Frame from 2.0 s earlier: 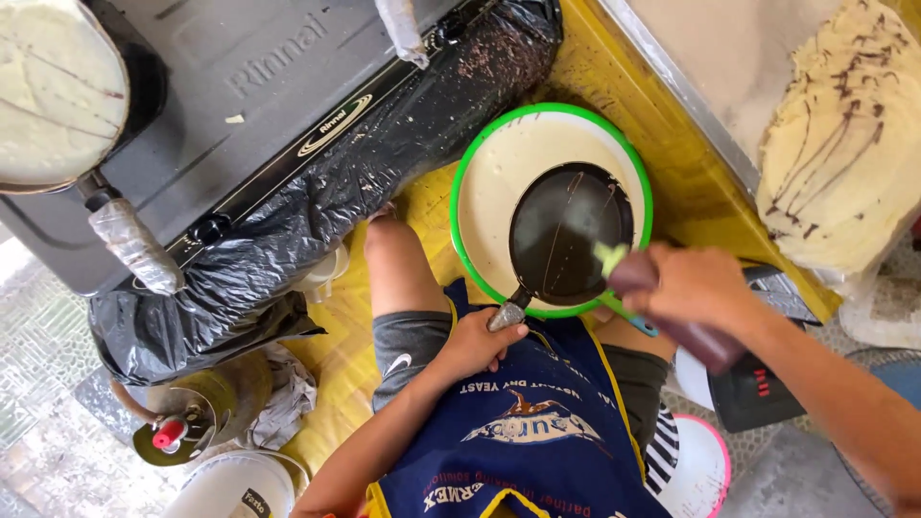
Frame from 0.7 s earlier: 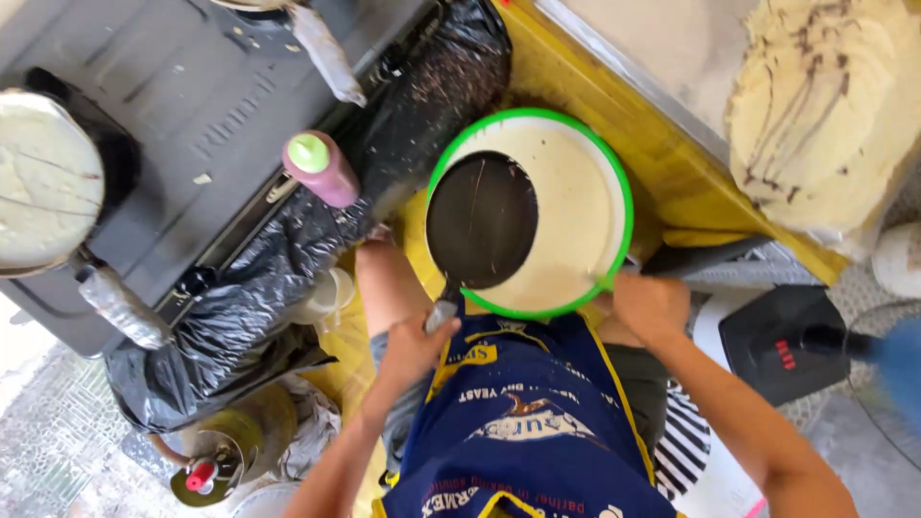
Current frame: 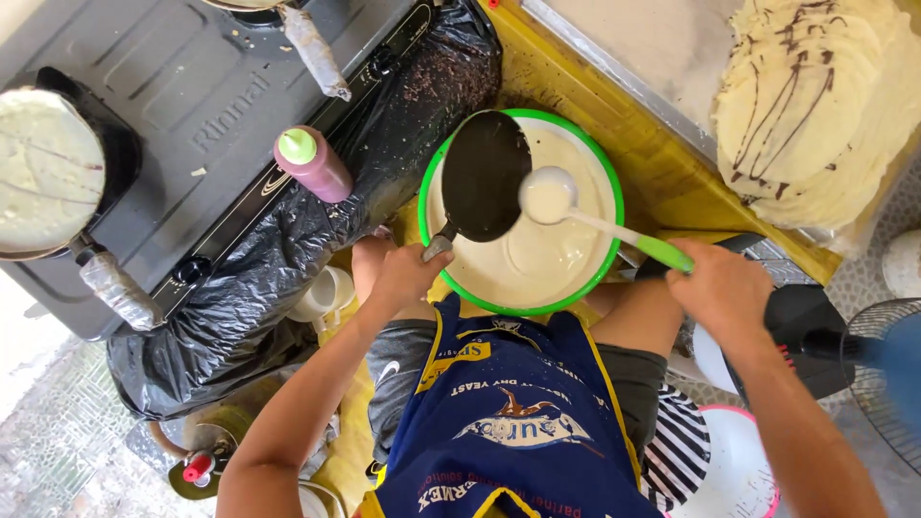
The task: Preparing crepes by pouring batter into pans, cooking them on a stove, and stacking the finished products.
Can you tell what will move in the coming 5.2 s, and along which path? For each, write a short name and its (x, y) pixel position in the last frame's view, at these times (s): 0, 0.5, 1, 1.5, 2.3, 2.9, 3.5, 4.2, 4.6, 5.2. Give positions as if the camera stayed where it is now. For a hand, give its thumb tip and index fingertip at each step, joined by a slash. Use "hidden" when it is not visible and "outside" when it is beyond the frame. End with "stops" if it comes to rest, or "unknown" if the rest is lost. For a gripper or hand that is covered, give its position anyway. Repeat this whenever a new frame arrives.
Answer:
small black frying pan with wrapped handle: (485, 176) (455, 159) (484, 138) (537, 204) (526, 177) (537, 193) (481, 171) outside outside outside
small black frying pan with wrapped handle: (252, 4) (252, 4) (252, 4) (252, 4) (252, 4) (252, 4) (252, 4) outside (693, 139) (826, 126)
ladle with green handle: (604, 226) (564, 167) (569, 194) (574, 201) (632, 217) (591, 274) (595, 278) (609, 288) stops
crepe with chocolate stripes: hidden outside outside outside outside outside outside outside (679, 153) (724, 145)
left hand: (450, 254)/(425, 271) (436, 237)/(430, 263) (488, 263)/(482, 276) (501, 270)/(481, 285) (477, 274)/(447, 272) (434, 256)/(433, 262) (455, 272)/(436, 282) (343, 39)/(357, 65) (300, 54)/(344, 80) (489, 254)/(506, 274)
right hand: (680, 274)/(672, 246) (644, 236)/(634, 203) (661, 262)/(646, 231) (636, 267)/(640, 237) (671, 284)/(684, 270) (634, 307)/(617, 283) (583, 235)/(591, 232) outside (710, 278)/(686, 272) (780, 265)/(825, 230)

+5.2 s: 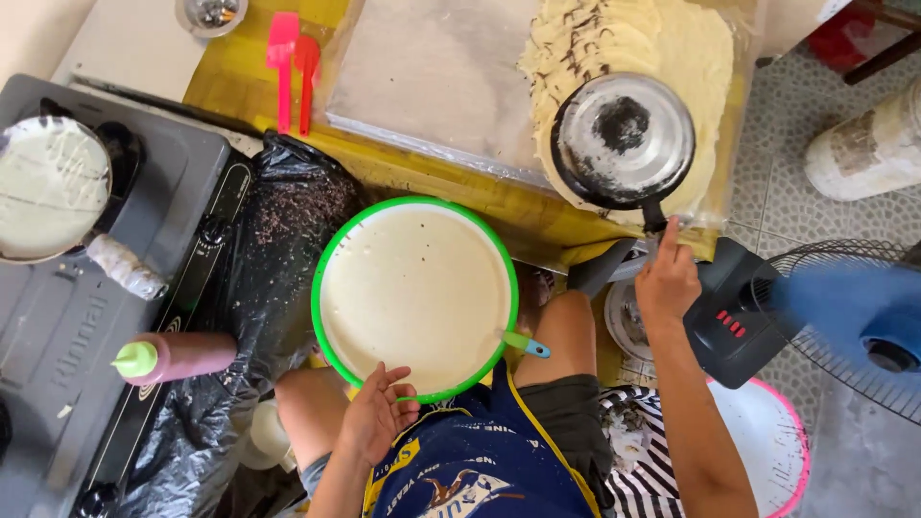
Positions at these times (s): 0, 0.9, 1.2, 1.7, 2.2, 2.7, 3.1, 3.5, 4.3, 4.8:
small black frying pan with wrapped handle: (622, 141) (410, 92) (412, 114) outside (318, 365) (409, 329) (272, 345) outside (376, 305) (359, 288)
chocolate squeeze bottle with green cap: (180, 355) (180, 355) (180, 355) (174, 357) (415, 382) (472, 342) (380, 282) (180, 359) stops
ladle with green handle: (518, 341) (518, 341) (518, 341) (518, 341) (518, 341) (518, 341) (518, 341) (518, 341) (500, 288) (477, 303)
crepe with chocolate stripes: (554, 182) (615, 144) stops
left hand: (381, 365)/(409, 372) (503, 270)/(483, 260) (453, 283)/(455, 265) outside (347, 482)/(347, 495) (412, 435)/(415, 435) (320, 472)/(320, 490) outside (364, 411)/(347, 427) (344, 381)/(327, 399)
right hand: (662, 260)/(677, 221) (493, 246)/(464, 277) (491, 258)/(461, 301) (196, 405)/(172, 318) (376, 415)/(385, 343) (443, 378)/(469, 322) (357, 297)/(377, 251) (193, 387)/(188, 320) (547, 292)/(548, 291) (558, 321)/(551, 294)

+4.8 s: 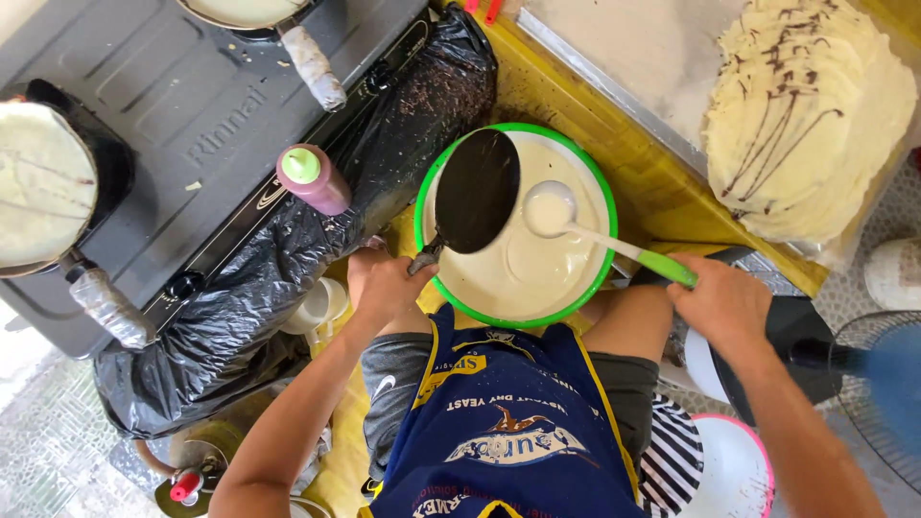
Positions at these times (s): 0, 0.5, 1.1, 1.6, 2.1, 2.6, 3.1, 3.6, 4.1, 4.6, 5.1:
small black frying pan with wrapped handle: (476, 190) (454, 174) (487, 162) (527, 237) (553, 217) (564, 202) (545, 189) (533, 188) (512, 174) (516, 197) (560, 226)
ladle with green handle: (607, 242) (562, 179) (564, 227) (571, 235) (622, 195) (621, 201) (645, 243) (665, 222) (590, 273) (582, 302) (594, 307)
left hand: (437, 269)/(408, 282) (429, 252)/(428, 277) (483, 285)/(478, 301) (489, 292)/(472, 307) (517, 329)/(508, 333) (519, 319)/(502, 326) (502, 304)/(480, 318) (492, 299)/(473, 312) (449, 280)/(417, 283) (444, 279)/(424, 281) (478, 313)/(479, 310)
right hand: (678, 287)/(674, 262) (637, 254)/(630, 221) (664, 290)/(640, 264) (633, 295)/(634, 266) (689, 280)/(685, 247) (700, 283)/(684, 250) (739, 325)/(717, 292) (729, 306)/(728, 276) (632, 316)/(619, 304) (591, 324)/(583, 296) (264, 315)/(262, 299)

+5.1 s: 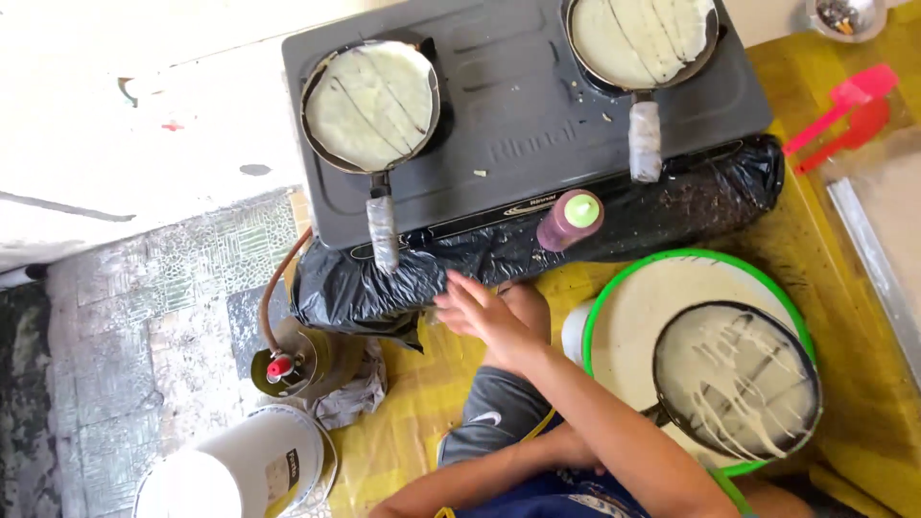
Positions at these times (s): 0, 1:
small black frying pan with wrapped handle: (737, 381) (378, 98)
small black frying pan with wrapped handle: (371, 105) (846, 275)
left hand: (596, 401)/(599, 399) (358, 192)/(388, 206)
right hand: (459, 295)/(454, 277) (848, 457)/(804, 396)

